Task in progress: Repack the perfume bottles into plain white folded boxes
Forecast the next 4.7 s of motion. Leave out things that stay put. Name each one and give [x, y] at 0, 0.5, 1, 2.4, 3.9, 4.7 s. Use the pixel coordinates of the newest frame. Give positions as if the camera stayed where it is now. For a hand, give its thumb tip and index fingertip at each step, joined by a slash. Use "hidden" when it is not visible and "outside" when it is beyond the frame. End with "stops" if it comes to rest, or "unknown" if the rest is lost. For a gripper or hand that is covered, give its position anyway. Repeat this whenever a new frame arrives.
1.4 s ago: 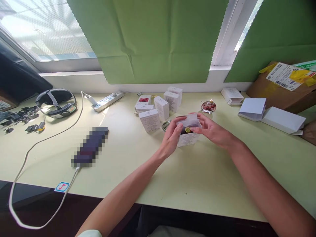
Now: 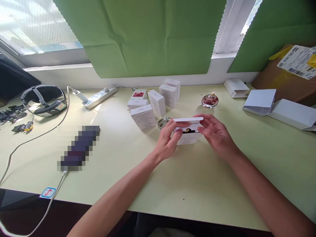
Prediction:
white perfume box with printed text: [187, 132] [187, 134] [187, 134] [188, 131] [195, 128] [196, 130]
left hand: [181, 129]/[191, 127] [178, 130]/[179, 129] [182, 130]/[190, 127] [187, 136]/[192, 128] [189, 136]/[195, 131] [190, 136]/[190, 129]
right hand: [199, 126]/[195, 119] [200, 125]/[195, 122] [200, 129]/[195, 126] [197, 131]/[193, 129] [205, 122]/[198, 121] [206, 122]/[202, 119]

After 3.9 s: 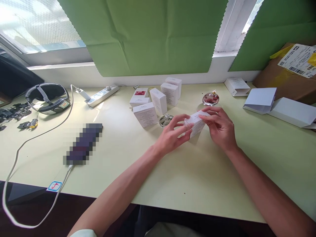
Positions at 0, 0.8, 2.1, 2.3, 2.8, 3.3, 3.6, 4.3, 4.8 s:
left hand: [190, 133]/[196, 128] [190, 132]/[191, 126] [187, 130]/[191, 126] [188, 130]/[189, 126] [187, 129]/[189, 122] [186, 129]/[190, 126] [186, 130]/[190, 127] [186, 131]/[194, 121] [187, 132]/[194, 125]
right hand: [205, 119]/[198, 118] [207, 119]/[203, 116] [203, 128]/[199, 125] [204, 128]/[199, 125] [205, 129]/[198, 125] [208, 129]/[199, 127] [205, 129]/[198, 128] [200, 126]/[201, 117] [202, 128]/[202, 122]

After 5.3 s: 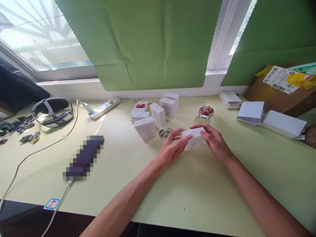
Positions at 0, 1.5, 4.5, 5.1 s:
white perfume box with printed text: [193, 138] [183, 110] stops
left hand: [184, 145]/[193, 137] [188, 150]/[194, 140] [181, 148]/[186, 138] [140, 109]/[134, 106]
right hand: [201, 132]/[195, 127] [186, 108]/[190, 106] [234, 89]/[251, 79] [220, 123]/[219, 122]

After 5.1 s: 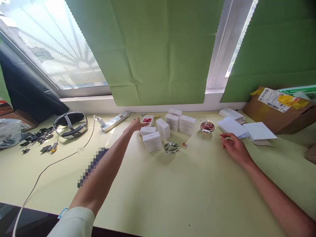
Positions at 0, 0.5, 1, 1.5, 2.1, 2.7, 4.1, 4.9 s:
white box with red flower picture: [147, 122] [167, 129] [211, 145] [214, 148] [212, 148] [212, 147] [211, 148] [210, 148]
right hand: [220, 138]/[220, 137] [220, 140]/[219, 138] [217, 153]/[204, 146] [219, 149]/[206, 144] [221, 144]/[206, 141] [221, 145]/[206, 141] [218, 149]/[204, 145] [217, 150]/[205, 146]

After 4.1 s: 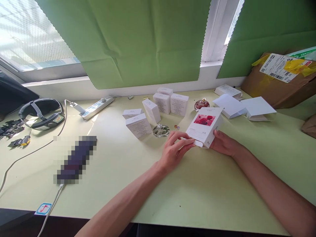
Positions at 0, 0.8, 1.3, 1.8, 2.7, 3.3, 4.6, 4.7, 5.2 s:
white box with red flower picture: [204, 126] [204, 127] [203, 130] [203, 131] [204, 136] [203, 133] [197, 140] [197, 139] [198, 136]
left hand: [193, 145]/[195, 142] [194, 147]/[195, 143] [196, 149]/[192, 142] [198, 152]/[194, 141] [203, 165]/[196, 132] [201, 160]/[194, 129] [203, 162]/[200, 159] [203, 162]/[200, 160] [202, 162]/[203, 157]
right hand: [212, 129]/[197, 125] [211, 130]/[198, 126] [212, 133]/[196, 129] [212, 134]/[194, 131] [215, 137]/[195, 137] [211, 136]/[194, 132] [210, 110]/[218, 99] [209, 107]/[214, 98] [201, 110]/[204, 104]

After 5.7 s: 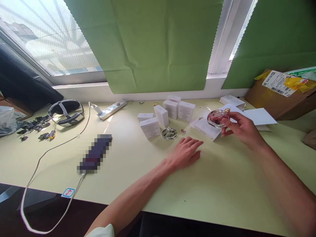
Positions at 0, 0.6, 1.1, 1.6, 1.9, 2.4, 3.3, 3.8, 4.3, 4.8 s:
round red perfume bottle: [217, 118] [207, 133] [204, 138] [200, 140] stops
small gold bottle cap: [183, 131] hidden hidden [199, 125] [204, 125] [202, 127] [202, 127] [202, 132] hidden hidden
left hand: [201, 152]/[204, 143] [181, 132]/[184, 132] [184, 130]/[185, 128] [198, 124]/[202, 125] [205, 123]/[208, 123] [203, 125]/[206, 127] [202, 125]/[205, 125] [204, 133]/[209, 133] [208, 130]/[207, 133] [207, 130]/[207, 128]
right hand: [220, 120]/[220, 119] [207, 134]/[207, 130] [203, 137]/[202, 133] [200, 141]/[198, 136] [201, 141]/[200, 134] [206, 138]/[202, 133] [207, 136]/[203, 133] [205, 139]/[202, 133] stops

